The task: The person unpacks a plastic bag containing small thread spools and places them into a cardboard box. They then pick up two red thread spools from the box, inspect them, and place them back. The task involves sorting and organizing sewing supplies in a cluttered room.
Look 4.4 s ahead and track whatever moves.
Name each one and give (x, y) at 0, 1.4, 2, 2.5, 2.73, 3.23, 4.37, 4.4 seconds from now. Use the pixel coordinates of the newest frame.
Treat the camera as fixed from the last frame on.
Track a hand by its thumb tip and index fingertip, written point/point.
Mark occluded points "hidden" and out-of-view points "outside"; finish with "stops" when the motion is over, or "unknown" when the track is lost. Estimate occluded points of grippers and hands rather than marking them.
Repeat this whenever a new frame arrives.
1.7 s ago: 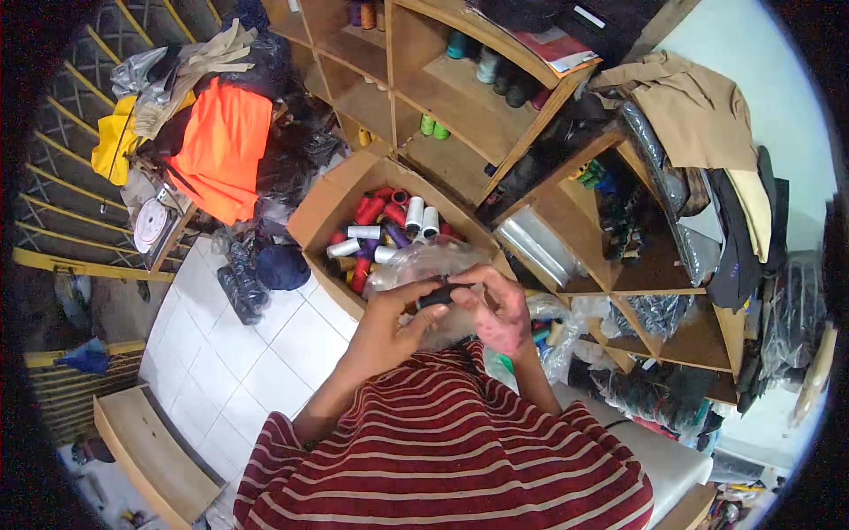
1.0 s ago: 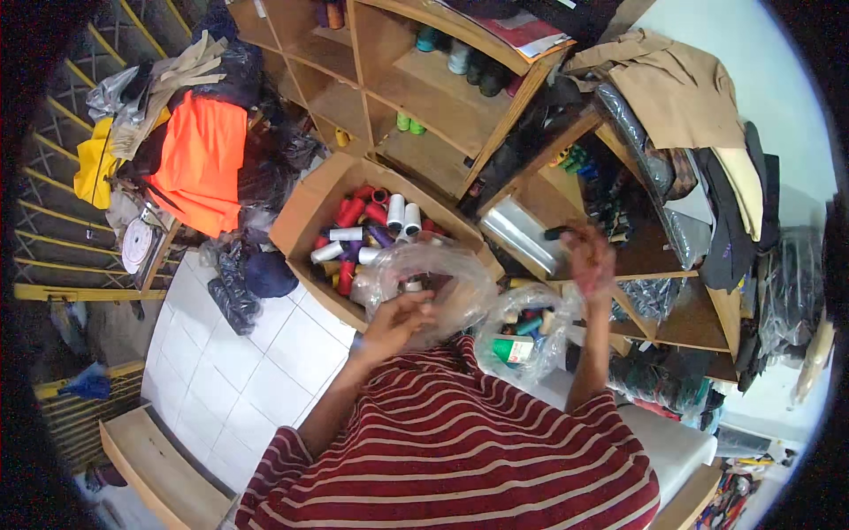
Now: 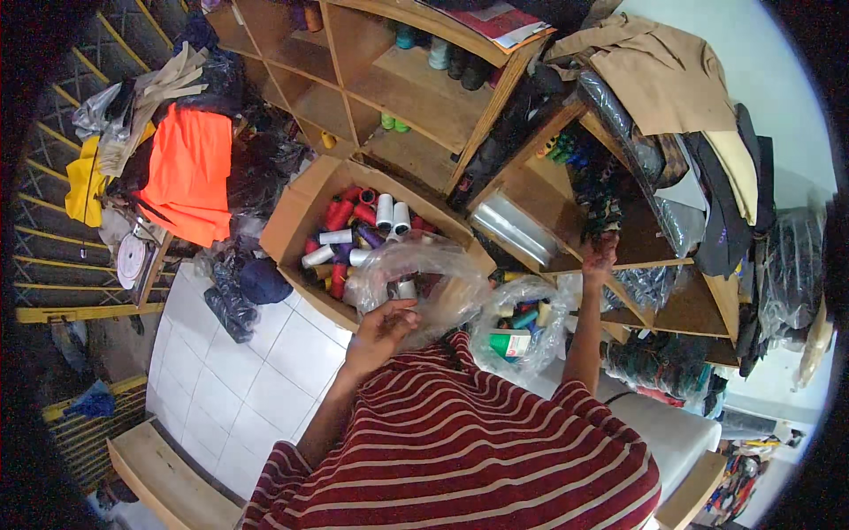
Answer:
clear plastic bag: (418, 285) (394, 285) (386, 286) (394, 279) (388, 283) (365, 280) (378, 289) (380, 290)
left hand: (411, 323)/(415, 305) (344, 305)/(306, 261) (347, 283)/(356, 283) (376, 285)/(378, 309) (396, 317)/(398, 301) (347, 256)/(337, 263) (405, 342)/(411, 322) (400, 336)/(407, 319)
right hand: (607, 245)/(610, 231) (468, 293)/(468, 269) (388, 328)/(371, 295) (394, 334)/(371, 312) (384, 341)/(364, 323) (397, 377)/(379, 365) (441, 290)/(436, 270) (438, 289)/(434, 269)

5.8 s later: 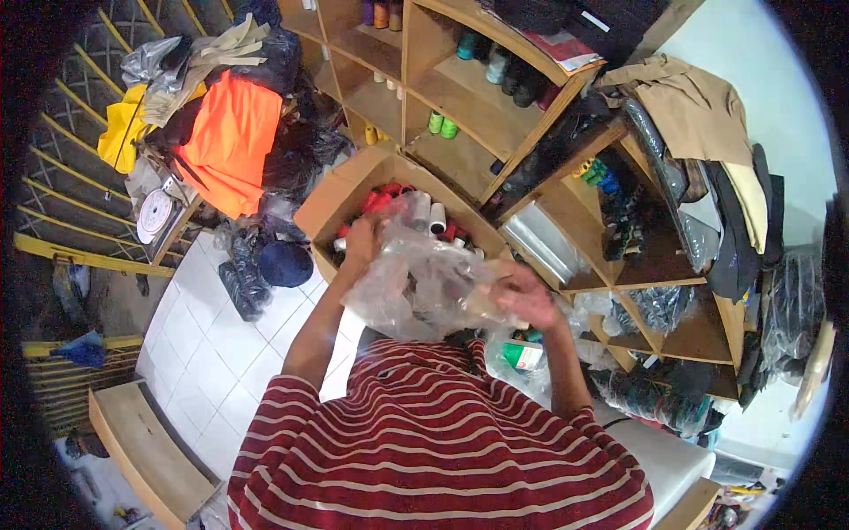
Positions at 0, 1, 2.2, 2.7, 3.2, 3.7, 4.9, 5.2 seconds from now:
clear plastic bag: (424, 278) (425, 270) (436, 273) (435, 292) (438, 288) (448, 287) (444, 283) (455, 290)
left hand: (387, 223)/(386, 217) (376, 227)/(369, 224) (366, 220)/(365, 219) (371, 225)/(368, 225) (390, 222)/(388, 222) (379, 228)/(376, 224) (379, 237)/(379, 234) (378, 235)/(377, 235)
right hand: (483, 294)/(481, 270) (486, 296)/(485, 265) (520, 281)/(530, 252) (514, 288)/(509, 266) (470, 281)/(470, 236) (534, 294)/(529, 273) (517, 345)/(500, 321) (542, 255)/(537, 237)

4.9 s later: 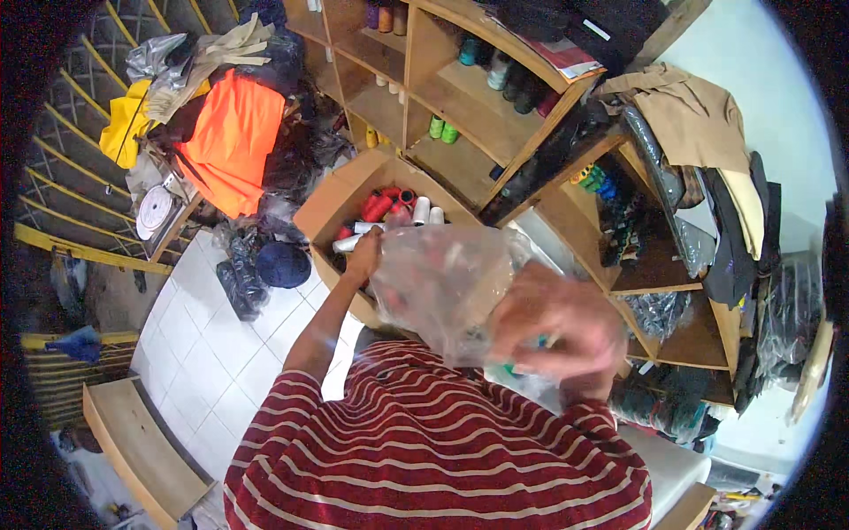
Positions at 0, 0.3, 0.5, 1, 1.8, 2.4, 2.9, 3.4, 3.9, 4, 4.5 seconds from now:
clear plastic bag: (444, 285) (454, 293) (446, 301) (453, 268) (445, 280) (456, 213) (478, 275) (457, 279) (435, 276) (441, 282) (422, 202)
left hand: (381, 238)/(381, 236) (379, 236)/(378, 236) (377, 234)/(376, 230) (420, 319)/(380, 256) (291, 262)/(265, 212) (414, 291)/(391, 249) (368, 269)/(362, 259) (335, 265)/(327, 229) (270, 281)/(273, 267) (269, 276)/(272, 263) (350, 270)/(316, 214)
right hand: (517, 344)/(501, 320) (541, 261)/(537, 243) (539, 272)/(527, 263) (520, 270)/(528, 265) (590, 274)/(587, 261) (578, 256)/(578, 249) (616, 275)/(626, 276) (598, 276)/(604, 274) (608, 303)/(617, 291) (615, 301)/(623, 287) (511, 271)/(520, 239)

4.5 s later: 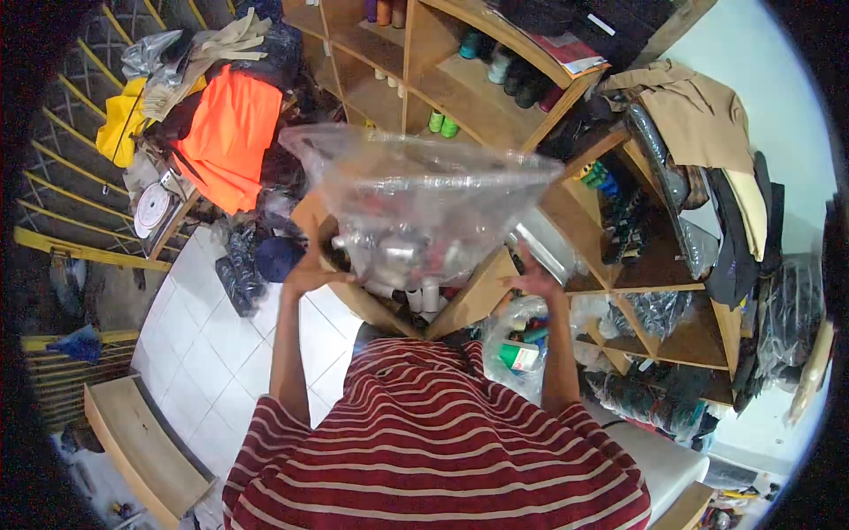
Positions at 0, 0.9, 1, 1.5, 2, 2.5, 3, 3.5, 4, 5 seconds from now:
clear plastic bag: (418, 199) (421, 212) (423, 214) (421, 267) (428, 295) (426, 284) (413, 291) (408, 274) (403, 281) (394, 250)
left hand: (346, 269)/(310, 213) (357, 240)/(358, 234) (348, 239)/(348, 229) (350, 311)/(353, 318) (344, 324)/(348, 343) (353, 334)/(353, 329) (345, 338)/(339, 331) (403, 306)/(386, 266) (369, 311)/(345, 291) (351, 273)/(356, 247)
right hand: (509, 267)/(519, 234) (502, 245)/(499, 239) (507, 249)/(506, 245) (503, 305)/(500, 304) (498, 338)/(493, 332) (494, 309)/(495, 308) (494, 295)/(485, 289) (432, 296)/(440, 263) (446, 305)/(462, 267) (434, 266)/(439, 211)

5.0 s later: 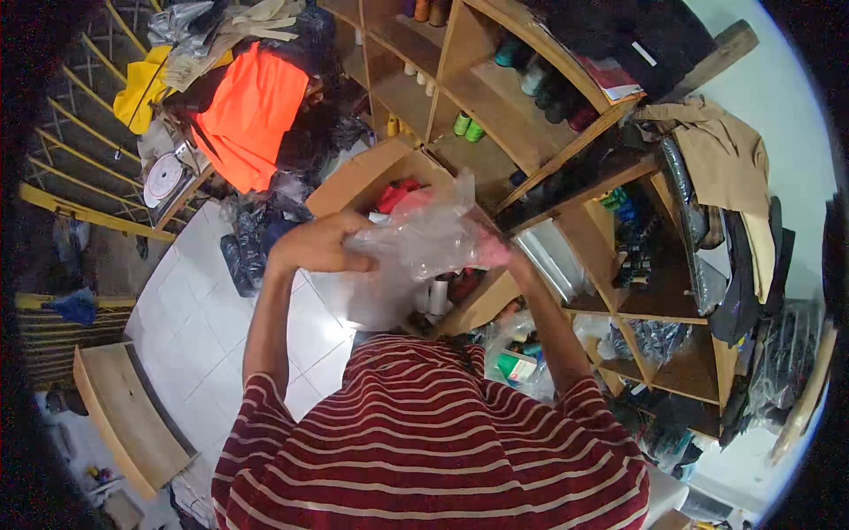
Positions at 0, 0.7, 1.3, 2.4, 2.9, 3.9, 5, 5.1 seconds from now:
clear plastic bag: (414, 252) (439, 218) (427, 304) (425, 344) (433, 338) (420, 352) (441, 290) (441, 275)
left hand: (371, 272)/(378, 245) (368, 266)/(373, 230) (372, 329)/(367, 307) (425, 342)/(430, 312) (425, 351)/(427, 309) (409, 349)/(407, 326) (390, 272)/(388, 269) (390, 255)/(389, 251)
right hand: (450, 271)/(460, 216) (471, 269)/(475, 254) (471, 329)/(488, 310) (446, 327)/(441, 304) (489, 303)/(494, 292) (456, 355)/(451, 348) (515, 306)/(497, 294) (517, 294)/(499, 282)

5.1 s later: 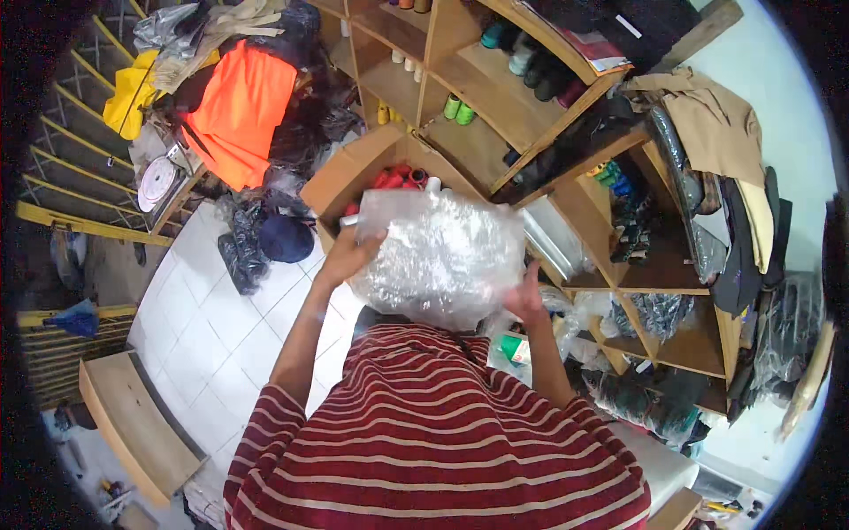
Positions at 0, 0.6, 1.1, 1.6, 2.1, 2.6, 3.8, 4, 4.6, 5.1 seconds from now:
clear plastic bag: (438, 256) (435, 261) (436, 243) (441, 229) (438, 231) (435, 268) (420, 251) (397, 232) (416, 301) (421, 326)
left hand: (385, 237)/(384, 234) (406, 244)/(409, 212) (411, 212)/(414, 189) (392, 218)/(388, 204) (393, 226)/(383, 203) (388, 276)/(382, 247) (417, 243)/(412, 230) (397, 238)/(389, 222) (406, 319)/(392, 286) (419, 345)/(428, 317)
right hand: (515, 271)/(496, 260) (532, 254)/(514, 222) (538, 244)/(513, 236) (560, 253)/(508, 232) (494, 240)/(494, 228) (493, 297)/(483, 275) (478, 315)/(452, 298) (482, 321)/(476, 273) (441, 327)/(448, 319) (434, 329)/(441, 298)

